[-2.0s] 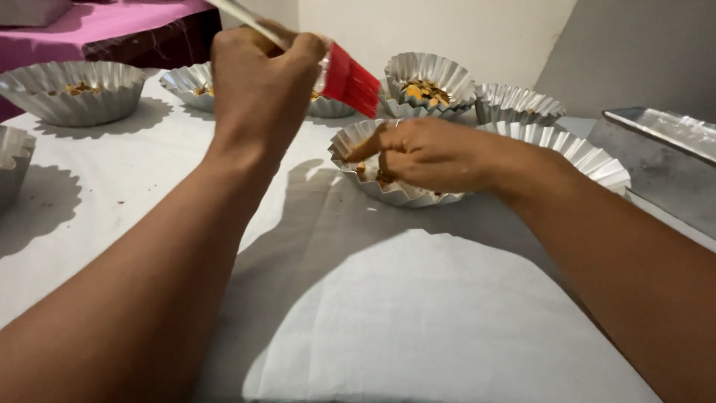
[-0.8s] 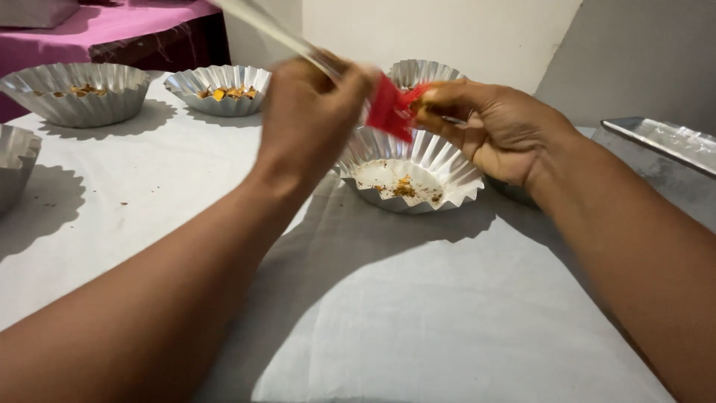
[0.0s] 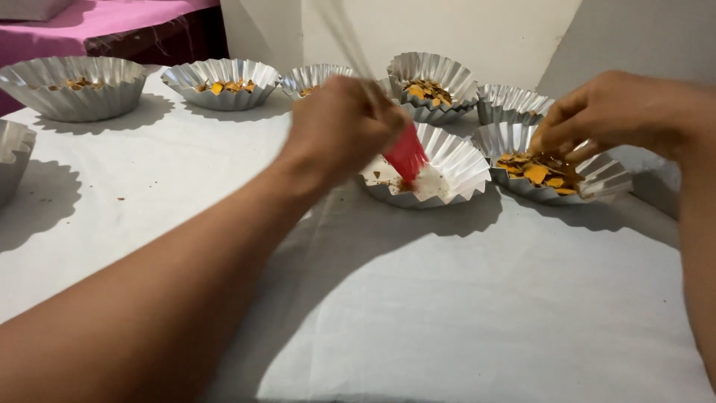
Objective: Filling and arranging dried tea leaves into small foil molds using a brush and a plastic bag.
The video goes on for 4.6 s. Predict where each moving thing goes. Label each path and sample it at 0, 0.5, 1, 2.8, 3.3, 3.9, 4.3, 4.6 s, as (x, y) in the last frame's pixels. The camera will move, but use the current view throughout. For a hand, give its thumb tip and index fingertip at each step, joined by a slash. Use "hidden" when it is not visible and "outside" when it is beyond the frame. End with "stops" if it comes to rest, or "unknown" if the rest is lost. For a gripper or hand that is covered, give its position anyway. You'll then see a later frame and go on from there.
red silicone brush with clear handle: (380, 110) (352, 95) (327, 55) (156, 170) (145, 173) stops
fluted foil mold with crumbs: (423, 168) (423, 168) (423, 168) (140, 194) (132, 204) stops
fluted foil mold with dried pieces: (548, 166) (548, 166) (548, 166) (548, 166) (548, 166) (565, 168) (485, 160) (443, 152)
small clear plastic bag: hidden hidden hidden hidden hidden (705, 154) (714, 126) (634, 37)
left hand: (404, 112)/(402, 125) (364, 99)/(352, 124) (324, 0)/(357, 52) (118, 136)/(159, 144) (155, 131)/(187, 105) (503, 209)/(512, 187) (433, 184)/(433, 180) (387, 183)/(392, 184)
right hand: (537, 140)/(536, 149) (511, 111)/(524, 126) (511, 93)/(510, 102) (520, 76)/(518, 91) (561, 79)/(552, 73) (710, 165)/outside (704, 135)/(709, 131) (622, 22)/(620, 7)

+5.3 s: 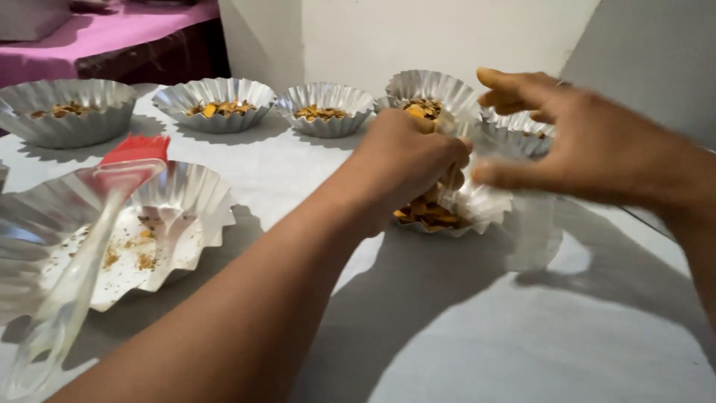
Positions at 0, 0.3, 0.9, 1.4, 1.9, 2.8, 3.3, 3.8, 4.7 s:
small clear plastic bag: (509, 190) (492, 180) (497, 174) (489, 157) (504, 162) (552, 203) (551, 203) (503, 141) (496, 131)
left hand: (456, 160)/(452, 178) (465, 135)/(452, 165) (488, 112)/(453, 149) (486, 125)/(458, 155) (509, 128)/(470, 153) (480, 134)/(468, 91) (450, 167)/(504, 169) (430, 135)/(477, 133) (465, 117)/(458, 126)
right hand: (473, 181)/(484, 72) (432, 221)/(455, 84) (441, 205)/(448, 117) (515, 64)/(491, 104) (494, 80)/(499, 140) (522, 115)/(538, 143) (515, 114)/(557, 148) (448, 192)/(480, 57) (438, 219)/(475, 53)

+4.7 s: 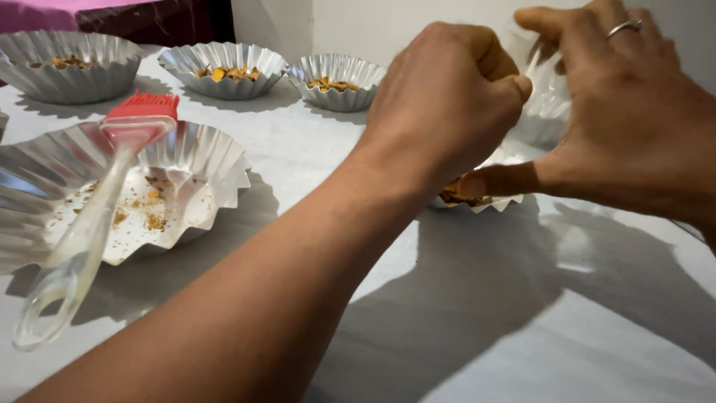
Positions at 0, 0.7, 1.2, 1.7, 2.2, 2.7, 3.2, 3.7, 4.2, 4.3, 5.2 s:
small clear plastic bag: (543, 106) (548, 114) (560, 99) (568, 97) (541, 119) (535, 133) (518, 135) (501, 145) (491, 143) (494, 144) (490, 137)
bunch of dried orange-brown pieces: (459, 193) (459, 193) (459, 193) (459, 193) (443, 179) (450, 179) (453, 125) (451, 128) (459, 124) (456, 127) (441, 176)
left hand: (513, 89)/(503, 98) (555, 74)/(540, 107) (537, 133)/(577, 91) (502, 90)/(502, 86) (457, 199)/(432, 152) (422, 157)/(422, 161) (463, 115)/(472, 113) (452, 123)/(442, 108) (439, 116)/(451, 121) (441, 122)/(450, 123) (426, 82)/(429, 112)
right hand: (469, 199)/(523, 20) (481, 178)/(504, 49) (529, 156)/(513, 69) (520, 128)/(522, 77) (515, 157)/(509, 112) (504, 168)/(502, 125) (474, 177)/(496, 100) (458, 188)/(467, 109) (455, 188)/(463, 107) (457, 186)/(463, 106) (452, 165)/(473, 73)

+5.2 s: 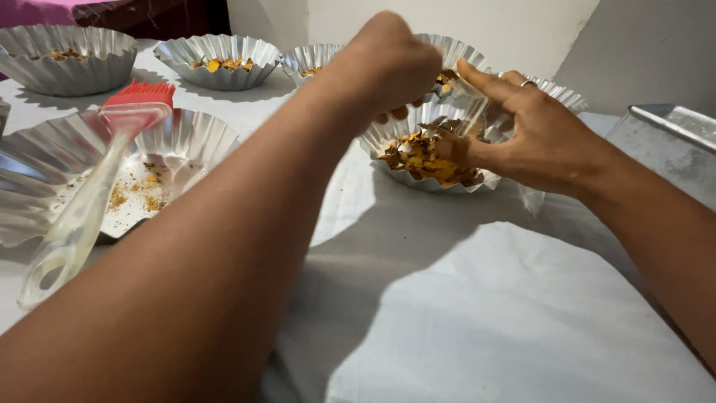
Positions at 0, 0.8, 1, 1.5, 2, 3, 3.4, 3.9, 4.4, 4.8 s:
small clear plastic bag: (475, 121) (475, 114) (479, 109) (491, 98) (495, 105) (513, 94) (504, 113) (510, 111) (513, 108) (505, 121)
bunch of dried orange-brown pieces: (431, 159) (431, 159) (431, 159) (431, 159) (431, 159) (440, 168) (443, 171) (454, 167) (424, 128) (454, 117)
left hand: (414, 69)/(417, 98) (414, 50)/(411, 66) (441, 97)/(433, 107) (518, 10)/(485, 115) (490, 96)/(496, 108) (466, 163)/(423, 134) (454, 180)/(431, 179) (452, 180)/(448, 156) (442, 113)/(435, 118) (452, 109)/(447, 71)
right hand: (438, 148)/(460, 60) (436, 154)/(467, 58) (438, 146)/(458, 69) (449, 132)/(474, 67) (448, 145)/(480, 39) (483, 127)/(492, 71) (480, 145)/(470, 101) (485, 144)/(482, 99) (490, 147)/(485, 79) (479, 163)/(470, 88)

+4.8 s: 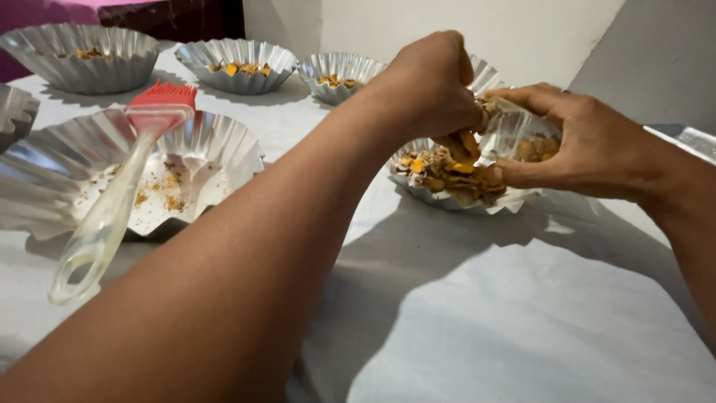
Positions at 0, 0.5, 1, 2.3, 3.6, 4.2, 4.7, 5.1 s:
small clear plastic bag: (521, 134) (519, 135) (515, 134) (515, 105) (535, 111) (529, 120) (516, 126) (513, 125)
bunch of dried orange-brown pieces: (470, 129) (475, 130) (478, 133) (448, 175) (459, 181) (429, 163) (475, 105) (471, 109)
left hand: (469, 121)/(465, 84) (454, 109)/(454, 102) (478, 102)/(469, 104) (514, 101)/(476, 137) (424, 171)/(426, 186) (452, 150)/(442, 151) (487, 107)/(470, 113) (465, 113)/(467, 123)
right hand: (495, 175)/(486, 101) (494, 173)/(488, 107) (483, 168)/(480, 117) (491, 150)/(487, 70) (501, 146)/(507, 132) (498, 157)/(498, 121) (490, 168)/(487, 116) (484, 163)/(483, 116)

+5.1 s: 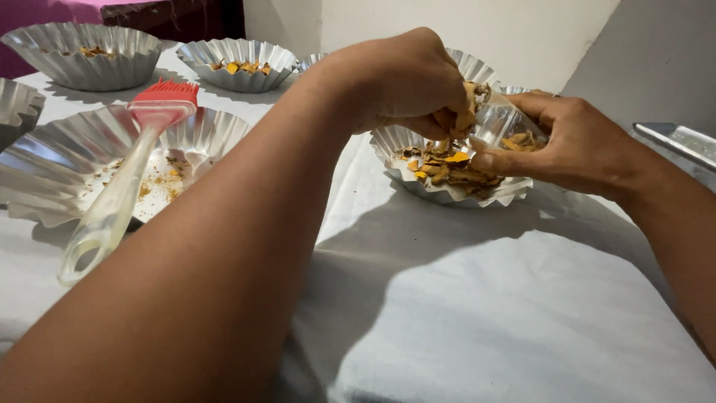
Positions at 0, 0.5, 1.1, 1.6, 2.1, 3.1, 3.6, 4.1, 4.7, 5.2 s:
small clear plastic bag: (509, 125) (507, 123) (507, 111) (508, 119) (508, 118) (554, 106) (534, 121) (531, 119) (519, 125) (514, 114)
bunch of dried orange-brown pieces: (468, 110) (471, 109) (452, 173) (452, 173) (452, 173) (463, 182) (457, 187) (432, 135) (478, 108) (498, 100)
left hand: (462, 113)/(464, 123) (479, 82)/(470, 96) (486, 76)/(454, 83) (482, 128)/(467, 138) (453, 114)/(467, 127) (496, 189)/(461, 184) (449, 195)/(433, 189) (445, 136)/(444, 133) (488, 104)/(470, 103) (493, 68)/(493, 78)
right hand: (481, 162)/(480, 117) (475, 162)/(484, 112) (478, 143)/(486, 102) (470, 160)/(482, 70) (473, 155)/(484, 68) (526, 122)/(540, 64) (505, 147)/(513, 82) (506, 155)/(512, 83) (487, 166)/(499, 75) (479, 145)/(486, 116)

